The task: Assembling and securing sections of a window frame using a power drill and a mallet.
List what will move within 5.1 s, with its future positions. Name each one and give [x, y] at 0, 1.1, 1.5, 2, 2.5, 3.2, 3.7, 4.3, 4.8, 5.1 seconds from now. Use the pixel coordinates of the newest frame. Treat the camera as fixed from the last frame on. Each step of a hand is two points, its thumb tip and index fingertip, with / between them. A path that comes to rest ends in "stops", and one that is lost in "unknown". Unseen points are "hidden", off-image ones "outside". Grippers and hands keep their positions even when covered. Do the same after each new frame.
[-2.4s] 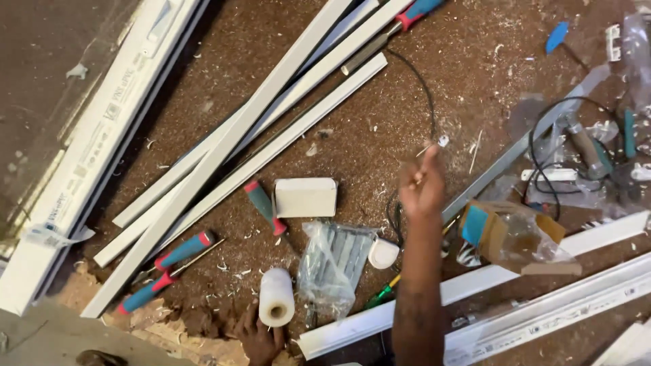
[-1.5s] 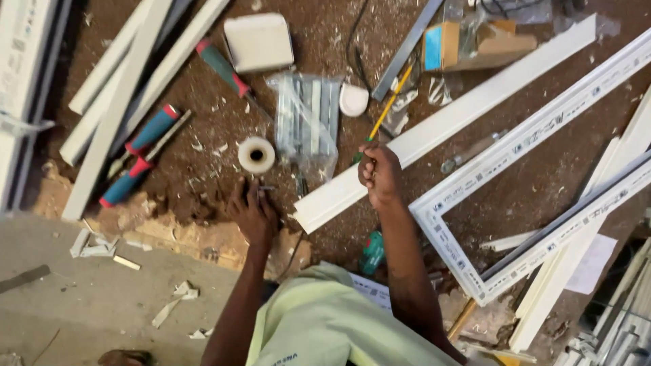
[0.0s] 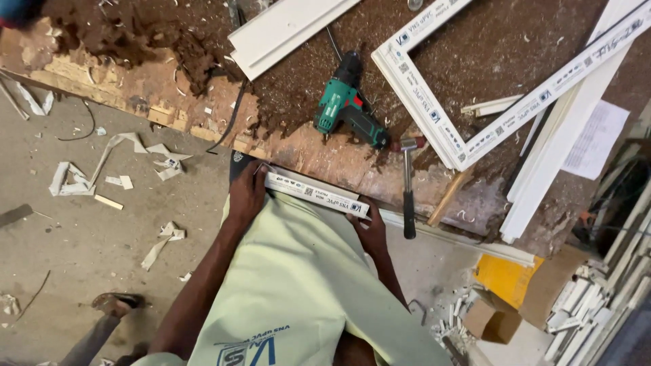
narrow white uPVC window sash: [316, 194] [321, 185] [334, 184] [299, 181] [295, 186] [299, 185] [300, 183] [304, 178] [325, 182] [328, 182]
small metal bracket: hidden [274, 162] [267, 169] [276, 160] [271, 165] [264, 171] [262, 172] [263, 169] [278, 168] [280, 168]
left hand: [262, 168]/[263, 163] [264, 154]/[263, 152] [261, 160]/[258, 159] [265, 151]/[258, 155] [265, 168]/[256, 168] [264, 174]/[256, 172] [263, 175]/[256, 174] [263, 171]/[255, 172] [273, 168]/[265, 169] [273, 170]/[265, 169]
right hand: [350, 213]/[365, 198] [380, 189]/[380, 203] [392, 191]/[390, 205] [315, 190]/[324, 161] [295, 201]/[279, 169] [286, 193]/[268, 175] [286, 193]/[271, 168] [286, 188]/[270, 164] [360, 139]/[356, 122] [392, 99]/[383, 87]

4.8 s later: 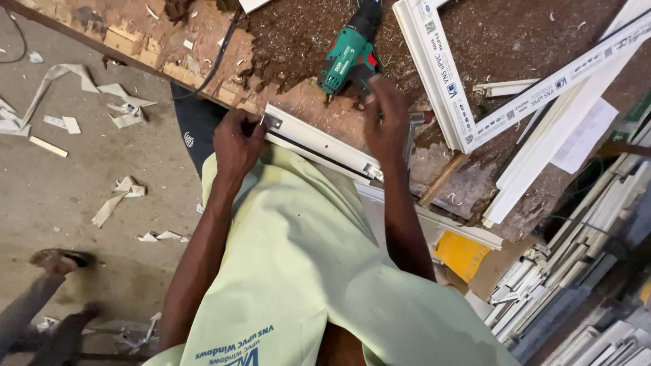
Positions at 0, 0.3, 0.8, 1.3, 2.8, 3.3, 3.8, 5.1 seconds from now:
green cordless drill: [351, 53] [351, 53] [351, 53] [350, 51] [357, 29] [341, 87] [372, 96] [314, 173]
narrow white uPVC window sash: [321, 144] [325, 144] [322, 143] [306, 138] stops
small screw: hidden hidden hidden hidden hidden [231, 78] [245, 134] [270, 140]
left hand: [266, 121]/[256, 121] [266, 123]/[257, 121] [263, 124]/[254, 120] [248, 132]/[239, 121] [207, 76]/[223, 75] [210, 84]/[216, 65] [233, 134]/[248, 123] [256, 132]/[256, 132]
right hand: [365, 103]/[364, 83] [404, 67]/[397, 51] [396, 66]/[390, 62] [393, 69]/[388, 65] [328, 51]/[341, 20] [335, 107]/[332, 74] [382, 128]/[374, 114] [328, 189]/[320, 178]

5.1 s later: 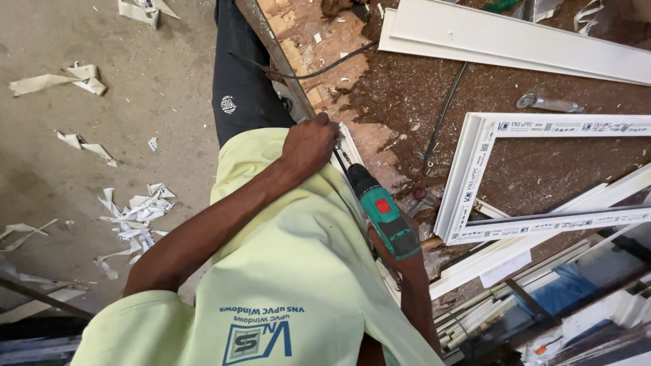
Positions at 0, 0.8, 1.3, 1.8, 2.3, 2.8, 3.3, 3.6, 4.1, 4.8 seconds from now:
green cordless drill: [384, 216] [373, 210] [358, 217] [355, 215] [354, 209] [352, 209] [352, 211] [352, 211] [352, 207] [352, 206]
narrow white uPVC window sash: [356, 168] [355, 160] [358, 164] [355, 158] [355, 152] stops
small metal bracket: hidden [339, 133] [338, 126] [333, 116] [332, 110] stops
small screw: [337, 153] [338, 148] [335, 141] [337, 131] [337, 127] stops
left hand: [330, 139]/[329, 138] [332, 136]/[334, 128] [331, 130]/[335, 122] [327, 123]/[329, 117] [326, 122]/[329, 113] [324, 123]/[331, 112] stops
right hand: [371, 228]/[369, 214] [364, 218]/[369, 189] [363, 218]/[367, 183] [374, 218]/[369, 182] [373, 210]/[368, 176] [369, 211]/[369, 177] [373, 211]/[370, 180] [374, 209]/[369, 177] [373, 206]/[369, 173] [375, 205]/[371, 172]

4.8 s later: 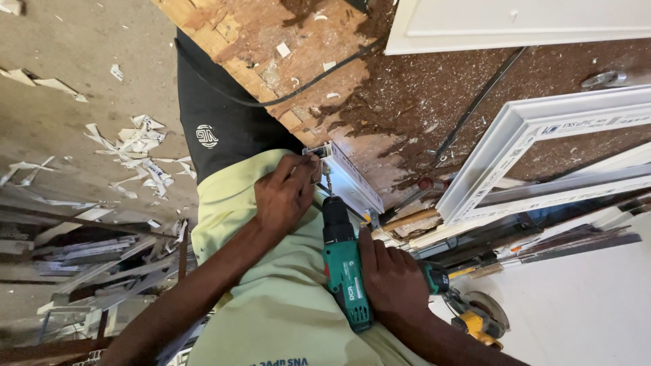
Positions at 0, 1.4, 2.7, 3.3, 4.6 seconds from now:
green cordless drill: [345, 268] [348, 259] [369, 259] [373, 256] [378, 257]
narrow white uPVC window sash: [352, 181] [361, 203] [388, 231] [385, 216] [384, 217]
small metal bracket: [317, 158] hidden [345, 176] [343, 164] [347, 166]
left hand: [308, 173]/[314, 161] [309, 178]/[329, 160] [344, 172]/[356, 149] [342, 165]/[352, 148] [333, 167]/[351, 150]
right hand: [371, 264]/[369, 227] [374, 257]/[368, 218] [381, 270]/[383, 237] [380, 267]/[381, 232] [384, 271]/[386, 231]

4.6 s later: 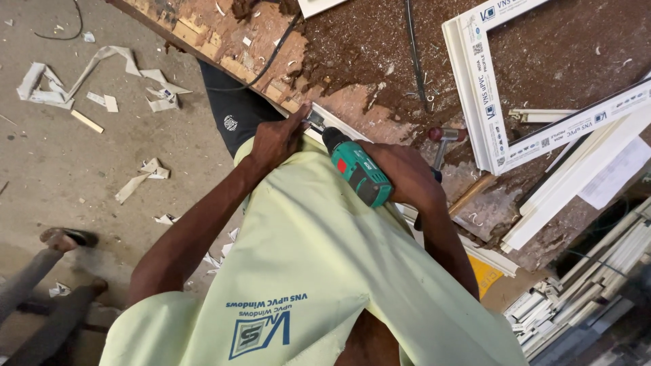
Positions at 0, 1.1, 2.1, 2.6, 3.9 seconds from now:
green cordless drill: [357, 171] [380, 174] [392, 156] hidden [364, 179]
narrow white uPVC window sash: [348, 134] [305, 120] [305, 120] [305, 120] [319, 151]
small metal bracket: [315, 119] hidden hidden hidden [295, 131]
small screw: hidden [295, 93] [288, 90] [277, 90] hidden
left hand: [307, 126]/[308, 101] [278, 72]/[284, 55] [274, 71]/[282, 56] [262, 71]/[267, 56] [279, 137]/[283, 121]
right hand: [369, 183]/[351, 143] [406, 274]/[403, 243] [417, 268]/[415, 250] unknown

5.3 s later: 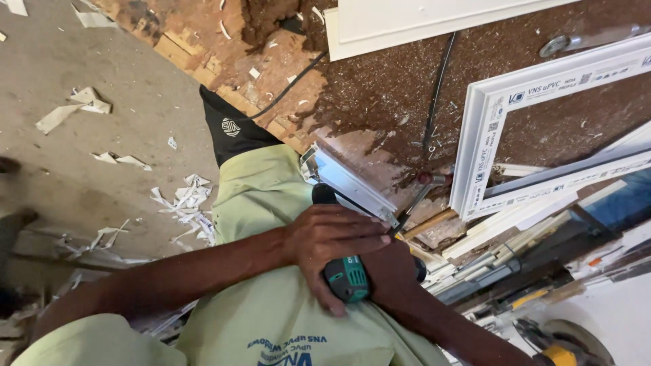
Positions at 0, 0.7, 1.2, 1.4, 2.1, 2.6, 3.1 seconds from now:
green cordless drill: [341, 259] [341, 247] [340, 243] [340, 243] [339, 240] [340, 236] [342, 242]
left hand: [338, 317]/[381, 237] [345, 298]/[385, 224] [336, 296]/[378, 226] [337, 298]/[374, 226] [334, 297]/[366, 223] [334, 294]/[367, 220] [339, 295]/[366, 220]
right hand: [350, 265]/[354, 239] [358, 256]/[356, 239] [357, 246]/[353, 225] [359, 245]/[356, 223] [360, 248]/[361, 230] [360, 240]/[361, 222] [362, 243]/[361, 225]

